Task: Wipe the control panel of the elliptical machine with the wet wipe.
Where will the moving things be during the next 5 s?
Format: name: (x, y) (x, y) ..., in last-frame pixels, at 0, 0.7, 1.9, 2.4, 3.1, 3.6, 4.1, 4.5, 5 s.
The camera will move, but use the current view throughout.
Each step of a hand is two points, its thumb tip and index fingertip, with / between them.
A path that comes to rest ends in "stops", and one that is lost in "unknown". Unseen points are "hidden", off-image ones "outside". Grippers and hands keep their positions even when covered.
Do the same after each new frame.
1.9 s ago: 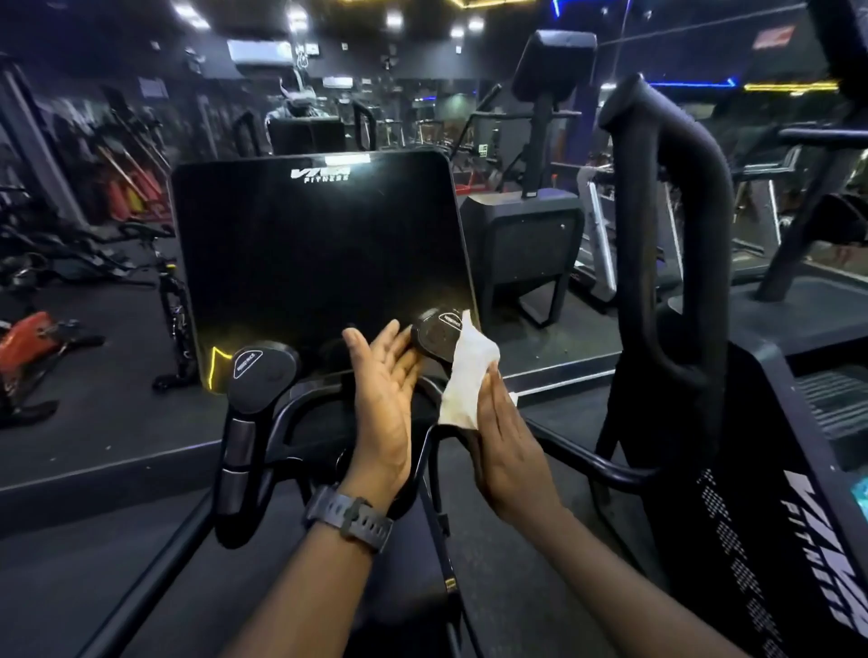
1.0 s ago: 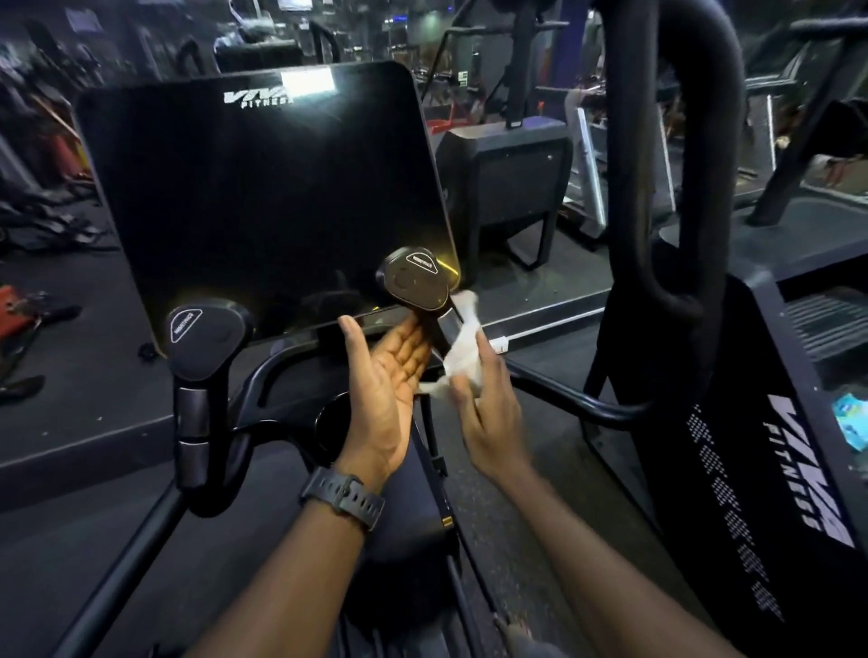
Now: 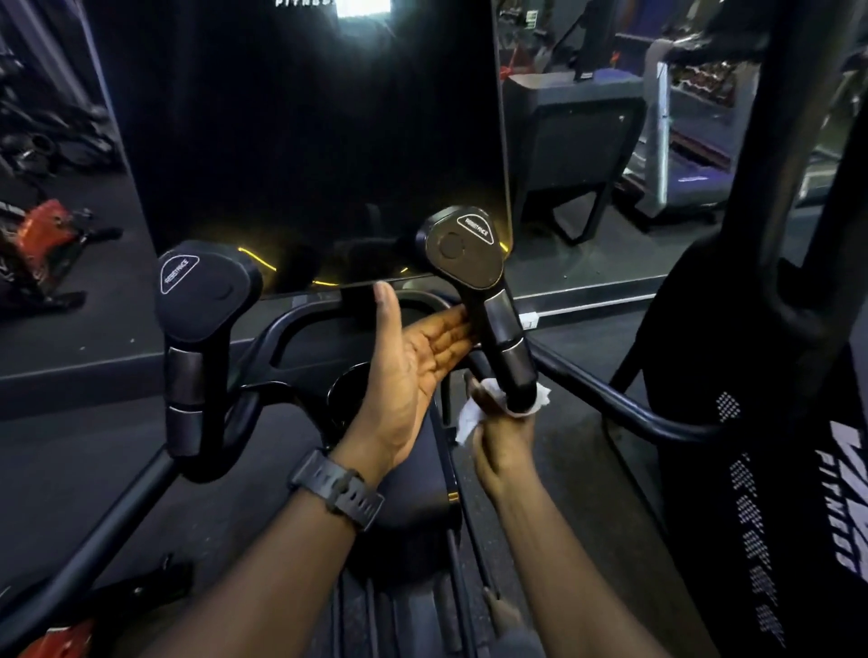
white wet wipe: (486, 406) (486, 289) (478, 381) (508, 400) (446, 303) (489, 283) (480, 258) (151, 263) (206, 296)
left hand: (385, 291)/(478, 305) (343, 277)/(403, 245) (366, 294)/(464, 282) (349, 282)/(462, 282) (290, 274)/(403, 246) (285, 248)/(410, 226) (128, 253)/(319, 217) outside/(148, 235) outside/(181, 323)
right hand: (475, 389)/(474, 399) (500, 179)/(433, 245) (492, 360)/(477, 346) (513, 372)/(495, 353) (499, 188)/(420, 255) (504, 155)/(429, 240) (460, 277)/(468, 276) (152, 317)/(121, 238) (225, 345)/(228, 286)

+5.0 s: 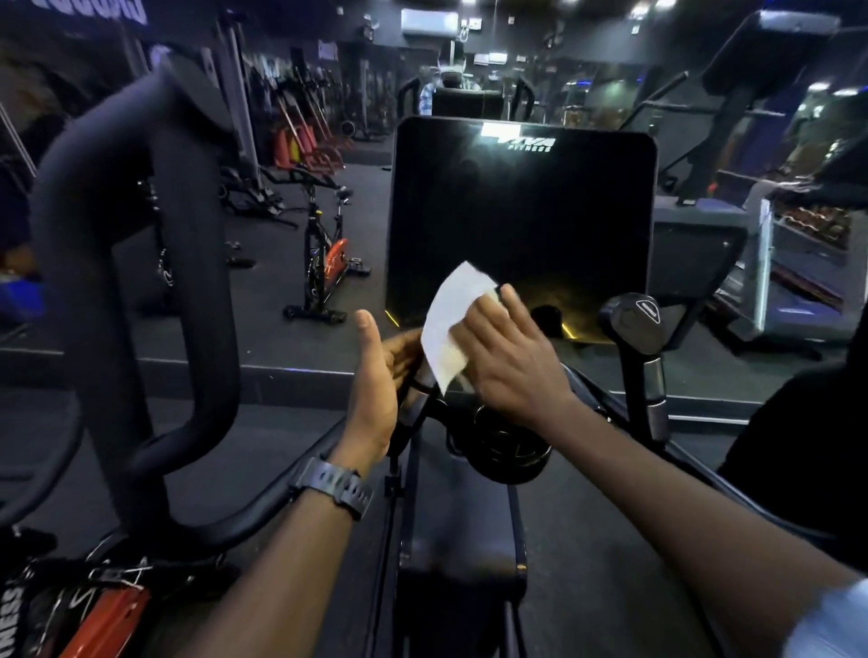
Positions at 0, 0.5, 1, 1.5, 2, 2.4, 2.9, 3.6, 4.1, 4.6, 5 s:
white wet wipe: (452, 320) (424, 385) (453, 315) (471, 286) (462, 335) (409, 441) (430, 417) (416, 447) (355, 438) (361, 448) (444, 373)
left hand: (364, 314)/(446, 333) (341, 327)/(404, 354) (312, 342)/(382, 354) (321, 336)/(389, 340) (338, 342)/(381, 331) (363, 342)/(421, 354) (393, 352)/(432, 351) (361, 368)/(415, 361) (378, 356)/(423, 358) (368, 372)/(419, 365) (382, 367)/(421, 365)
right hand: (457, 354)/(463, 317) (407, 437)/(399, 419) (396, 403)/(440, 385) (397, 346)/(428, 338) (436, 363)/(449, 341) (448, 373)/(381, 405) (400, 419)/(398, 440) (446, 385)/(397, 380) (414, 404)/(391, 391) (393, 435)/(375, 417) (419, 387)/(426, 377)

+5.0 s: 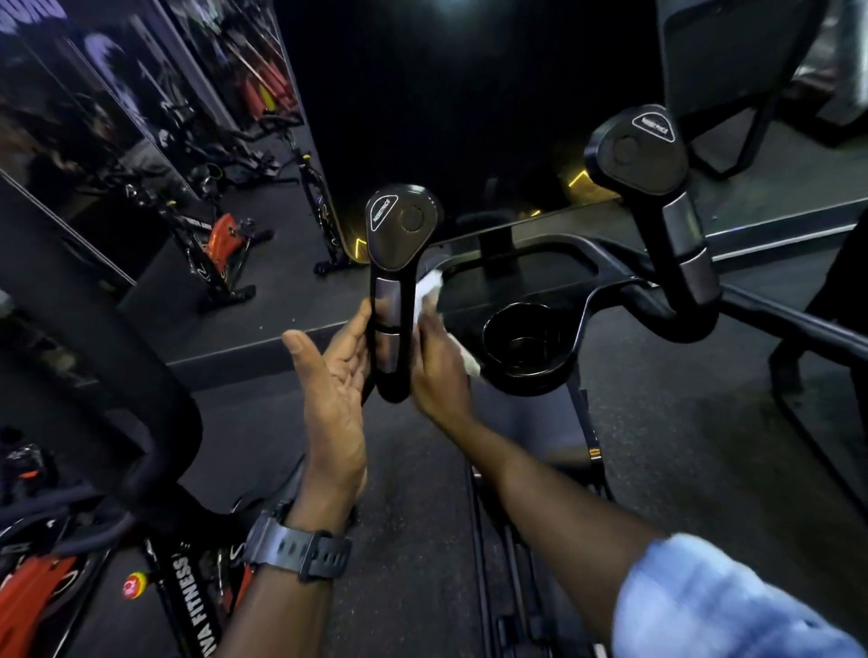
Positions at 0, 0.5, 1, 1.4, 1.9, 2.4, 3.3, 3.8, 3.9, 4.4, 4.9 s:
white wet wipe: (431, 296) (431, 303) (432, 293) (439, 298) (470, 277) (579, 248) (572, 256) (599, 250) (556, 269) (518, 281) (570, 258)
left hand: (295, 329)/(379, 301) (315, 319)/(387, 291) (437, 364)/(376, 312) (522, 361)/(472, 310) (449, 289)/(409, 286) (453, 251)/(456, 256) (453, 257)/(446, 265) (451, 255)/(455, 259) (451, 257)/(451, 256) (415, 258)/(433, 266) (431, 277)/(453, 278)
right hand: (403, 322)/(417, 306) (411, 312)/(415, 270) (416, 340)/(429, 281) (461, 330)/(444, 305) (468, 287)/(464, 272) (517, 276)/(573, 244) (513, 285)/(534, 267) (528, 279)/(569, 257) (492, 302)/(532, 280) (483, 301)/(499, 302) (568, 285)/(564, 284)

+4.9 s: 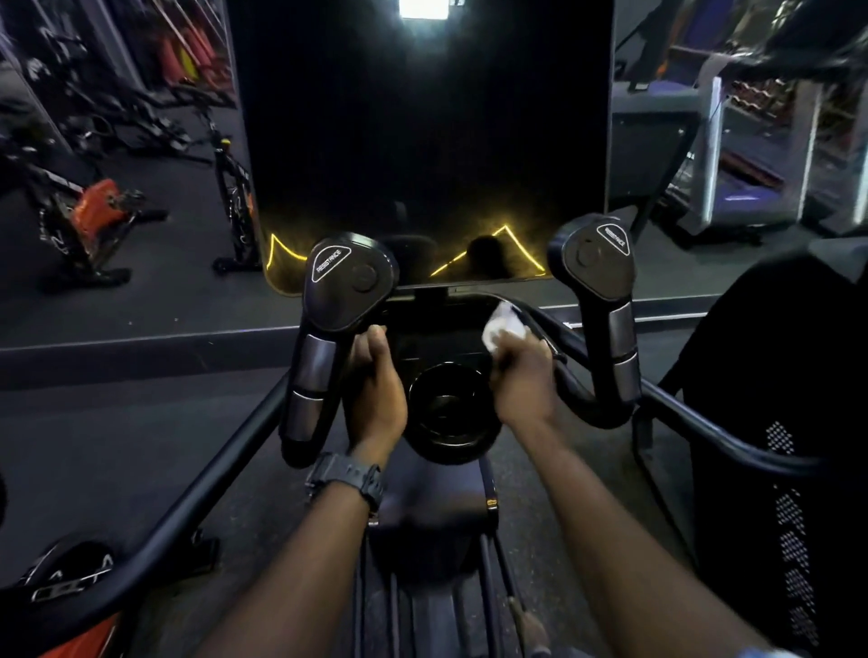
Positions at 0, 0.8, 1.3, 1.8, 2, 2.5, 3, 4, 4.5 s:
white wet wipe: (505, 326) (521, 335) (483, 430) (452, 409) (435, 357) (524, 418) (505, 450) (423, 465) (438, 486)
left hand: (365, 327)/(387, 327) (395, 359)/(415, 352) (355, 370)/(385, 357) (355, 374)/(377, 354) (370, 368)/(378, 351) (391, 360)/(408, 348) (382, 354)/(412, 347) (401, 372)/(419, 361) (384, 365)/(418, 360)
right hand: (500, 353)/(495, 348) (482, 344)/(526, 335) (418, 465)/(440, 411) (384, 448)/(369, 392) (401, 405)/(433, 343) (402, 452)/(441, 440) (409, 456)/(406, 395) (503, 430)/(434, 406) (450, 437)/(419, 448)

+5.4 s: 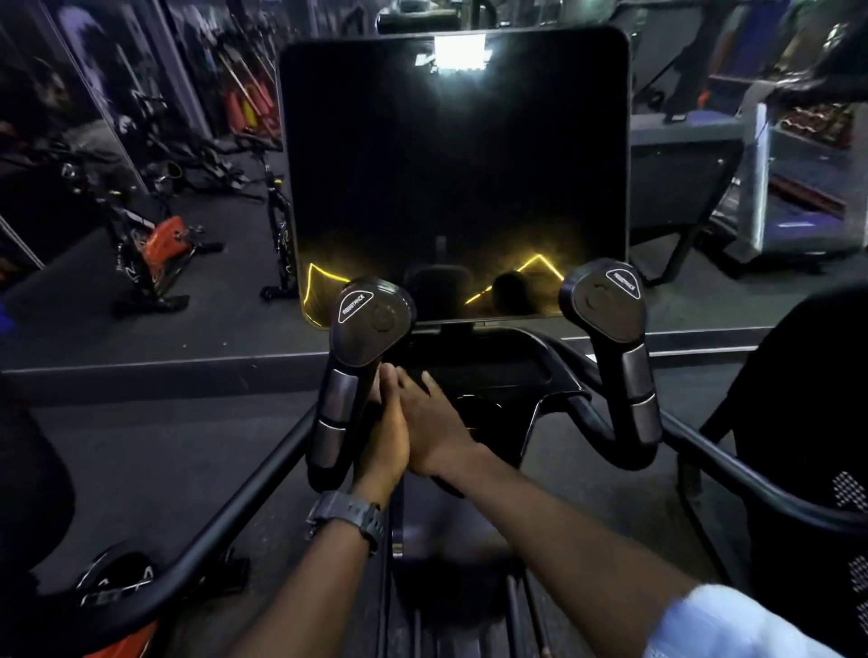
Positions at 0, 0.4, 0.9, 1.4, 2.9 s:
white wet wipe: (481, 412) (490, 372) (542, 314) (470, 304) (377, 309)
left hand: (382, 366)/(388, 361) (449, 373)/(436, 362) (461, 375)/(444, 360) (509, 351)/(518, 328) (320, 250)/(330, 233)
right hand: (386, 427)/(369, 375) (486, 375)/(502, 376) (529, 316)/(531, 310) (493, 321)/(477, 321) (409, 320)/(382, 324)

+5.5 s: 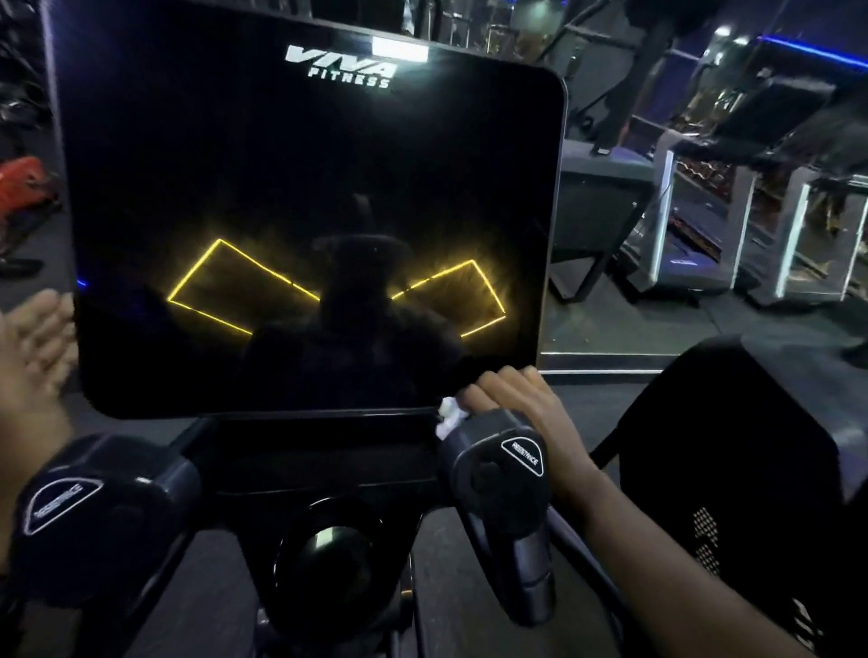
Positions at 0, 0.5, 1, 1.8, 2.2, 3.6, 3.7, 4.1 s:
white wet wipe: hidden hidden (465, 420) (362, 422) (312, 423) (87, 338) (55, 189) (35, 32)

